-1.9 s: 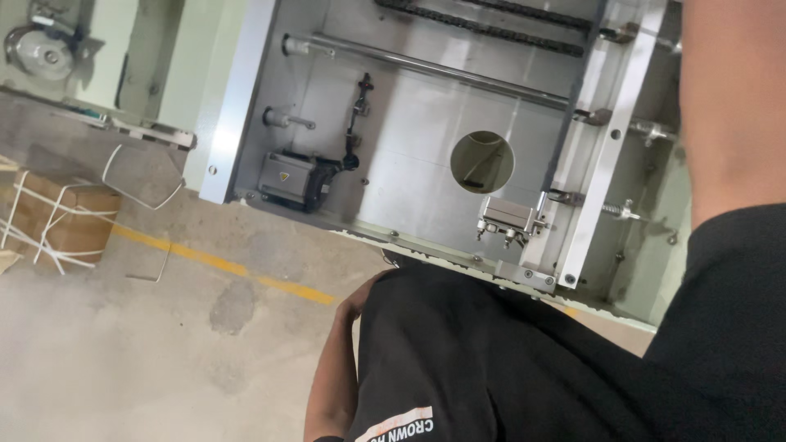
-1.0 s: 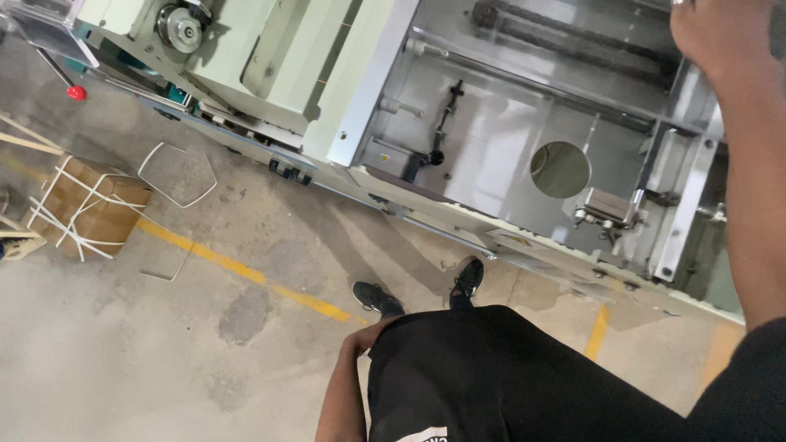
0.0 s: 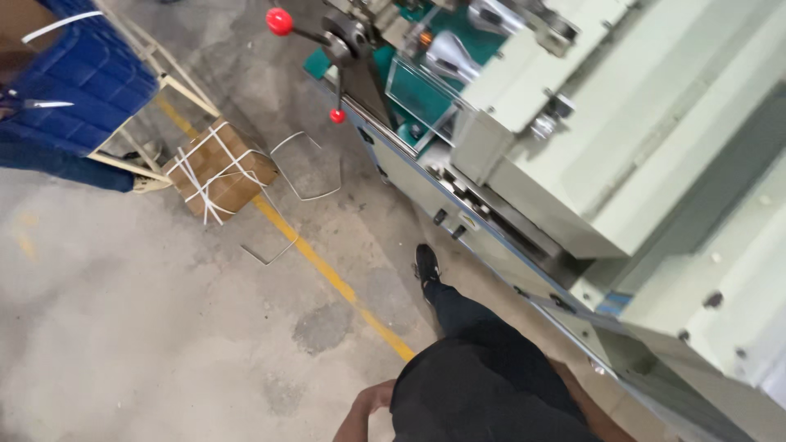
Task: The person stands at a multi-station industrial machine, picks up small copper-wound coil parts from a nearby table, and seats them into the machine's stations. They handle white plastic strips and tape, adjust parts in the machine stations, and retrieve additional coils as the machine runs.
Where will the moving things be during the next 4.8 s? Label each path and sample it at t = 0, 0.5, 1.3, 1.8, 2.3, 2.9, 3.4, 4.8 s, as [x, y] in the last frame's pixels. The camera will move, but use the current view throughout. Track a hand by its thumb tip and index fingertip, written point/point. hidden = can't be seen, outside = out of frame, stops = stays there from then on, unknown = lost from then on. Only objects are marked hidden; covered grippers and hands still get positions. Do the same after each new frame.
black-handled scissors: hidden [78, 59] [78, 59] outside [398, 41] [400, 52] stops
six-station rotary fixture with long lever: [368, 25] [368, 25] [368, 25] [368, 25] [368, 25] outside outside outside
short lever with red knob: [338, 117] [338, 117] [338, 117] [338, 117] [338, 117] [338, 117] outside outside
left hand: [422, 391]/[426, 383] [352, 300]/[359, 270] [237, 179]/[265, 171] [333, 60]/[350, 24] [386, 84]/[414, 67] [364, 7]/[373, 15] outside outside
right hand: [534, 352]/[527, 352] [468, 270]/[466, 271] [350, 214]/[357, 218] [330, 192]/[340, 194] [312, 221]/[321, 218] [372, 272]/[358, 284] [344, 242]/[320, 257] [330, 180]/[335, 185]

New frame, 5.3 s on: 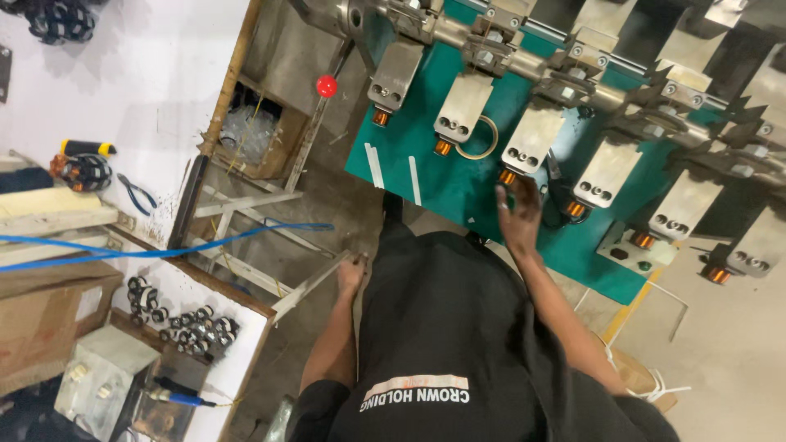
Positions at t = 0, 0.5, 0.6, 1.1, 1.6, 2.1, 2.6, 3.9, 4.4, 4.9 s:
black-handled scissors: [556, 196] [556, 196] [556, 196] [556, 196] [556, 196] [556, 196] [556, 196] [556, 196] [560, 187] [545, 217]
roll of masking tape: [476, 136] [395, 218] [396, 228] [400, 224] [405, 232] [408, 233] [411, 231] [478, 259] [493, 156] [493, 156]
left hand: [370, 245]/[368, 249] [393, 196]/[396, 196] [396, 203]/[396, 203] [392, 174]/[383, 147] [401, 177]/[395, 159] [409, 184]/[404, 181] [414, 205]/[411, 203] [337, 188]/[319, 179] [385, 215]/[395, 219] [384, 212]/[394, 212]
right hand: [506, 189]/[519, 175] [409, 227]/[409, 225] [405, 233]/[408, 226] [411, 212]/[413, 216] [414, 217]/[414, 222] [415, 220]/[411, 226] [414, 222]/[411, 224] [465, 257]/[478, 244] [541, 212]/[546, 193] [528, 218]/[556, 190]

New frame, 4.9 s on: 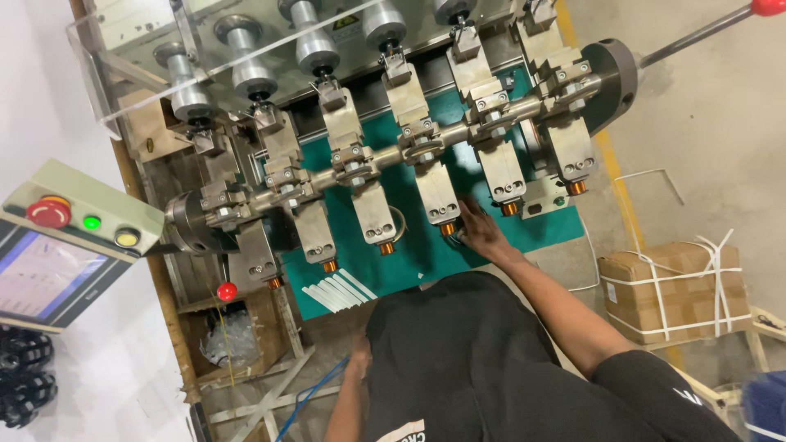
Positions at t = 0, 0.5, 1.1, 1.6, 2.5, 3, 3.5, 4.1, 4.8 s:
black-handled scissors: [459, 226] [525, 290] [629, 57] [551, 60] [382, 111] [272, 155] [459, 298] [385, 239] [349, 257]
roll of masking tape: [387, 226] [387, 226] [387, 226] [387, 226] [387, 226] [387, 226] [387, 226] [330, 260] [305, 268]
left hand: [362, 316]/[371, 309] [370, 326]/[383, 324] [370, 324]/[381, 319] [379, 335]/[388, 330] [361, 321]/[375, 316] [373, 330]/[375, 324] [392, 278]/[389, 263] [370, 283]/[349, 251] [361, 285]/[359, 257]
right hand: [458, 232]/[453, 199] [551, 310]/[494, 271] [611, 105]/[619, 38] [533, 80]/[529, 55] [374, 146]/[353, 121] [276, 182]/[266, 157] [444, 299]/[452, 273] [382, 256]/[375, 241] [485, 300]/[488, 291]

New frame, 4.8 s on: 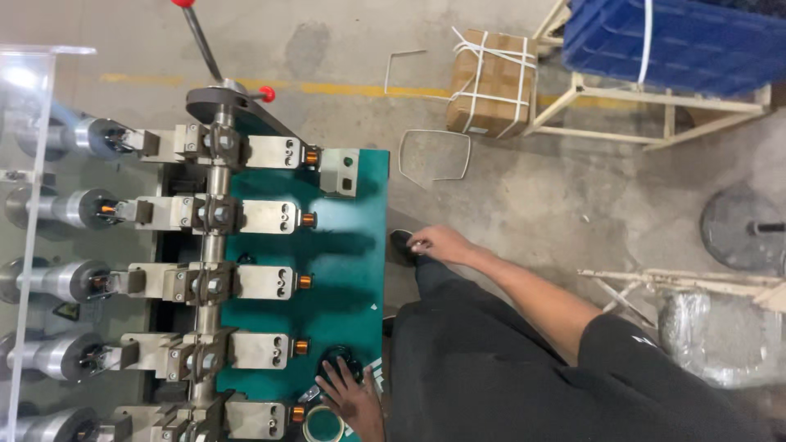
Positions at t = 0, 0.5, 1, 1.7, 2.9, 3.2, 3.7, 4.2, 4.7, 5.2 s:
copper-wound coil: [312, 156] [312, 156] [312, 156] [356, 311] [334, 366] [335, 364] [337, 355] [345, 357] outside outside
left hand: [367, 366]/[338, 358] [368, 366]/[336, 357] [387, 373]/[351, 362] [353, 334]/[325, 320] [342, 364]/[324, 344] [348, 363]/[333, 339] [350, 352]/[330, 330] [367, 350]/[332, 325] outside/[296, 441] outside
right hand: [418, 253]/[411, 246] [397, 260]/[391, 260] [327, 139]/[321, 131] [368, 313]/[341, 296] [357, 340]/[358, 338] [357, 339]/[357, 337] [362, 316]/[360, 312] [367, 319]/[357, 322] [460, 55]/[456, 59] [394, 322]/[397, 326]

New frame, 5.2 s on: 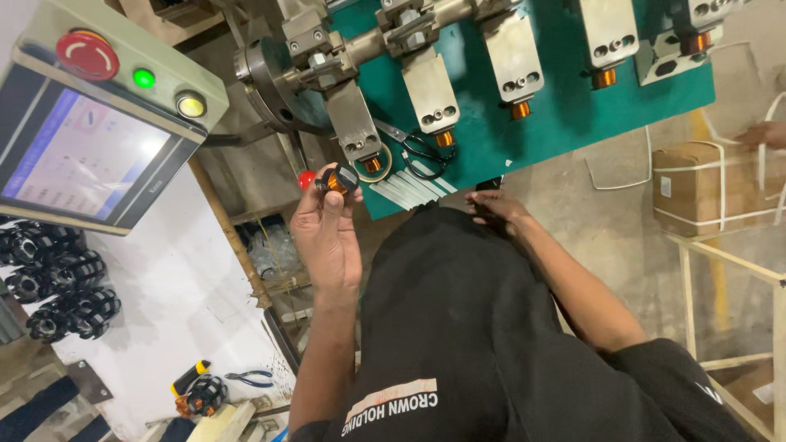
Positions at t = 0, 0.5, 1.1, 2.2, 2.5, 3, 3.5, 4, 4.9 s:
copper-wound coil: [339, 182] [330, 186] [361, 190] [515, 179] [531, 172] [492, 171] [497, 172] [516, 198] [524, 203]
white tape strip: [436, 178] [436, 178] [430, 176] [517, 125] [551, 109] [533, 136] [538, 205] [515, 178] [526, 202]
left hand: [335, 193]/[333, 168] [328, 195]/[323, 171] [364, 199]/[356, 177] [503, 183]/[498, 164] [479, 187]/[488, 180] [504, 188]/[493, 154] [504, 187]/[493, 160] [500, 203]/[504, 185] [467, 213]/[458, 209]
right hand: [471, 192]/[464, 196] [455, 192]/[453, 196] [439, 181]/[440, 185] [521, 203]/[526, 152] [529, 192]/[559, 134] [538, 194]/[546, 167] [548, 202]/[549, 202] [516, 182]/[511, 172] [523, 219]/[523, 192]

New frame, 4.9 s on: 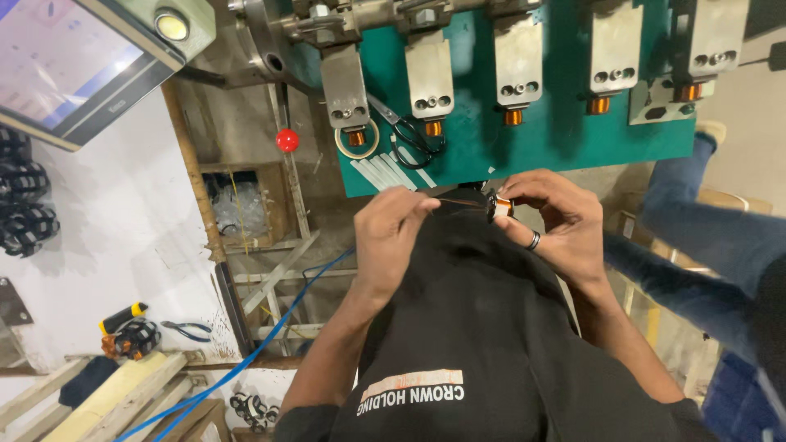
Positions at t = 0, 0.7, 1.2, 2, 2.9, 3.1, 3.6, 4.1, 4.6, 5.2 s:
copper-wound coil: [499, 206] [330, 188] [362, 186] [420, 181] [450, 210] [455, 210] [453, 200] [471, 220] [297, 370] hidden
white tape strip: [418, 168] [418, 168] [402, 143] [426, 173] [449, 177] [453, 196] [462, 196] hidden hidden hidden
left hand: [442, 204]/[434, 199] [327, 193]/[324, 180] [364, 193]/[360, 177] [423, 191]/[424, 169] [443, 214]/[447, 192] [460, 216]/[467, 197] [473, 208]/[462, 194] [455, 216]/[458, 220] [304, 362]/[288, 369] [307, 362]/[281, 375]
right hand: [494, 222]/[500, 195] [433, 196]/[430, 203] [422, 188]/[422, 187] [473, 216]/[482, 214] [453, 171]/[452, 158] [455, 188]/[458, 177] [471, 194]/[473, 185] [467, 242]/[459, 239] [447, 217]/[438, 211] [464, 218]/[459, 214]

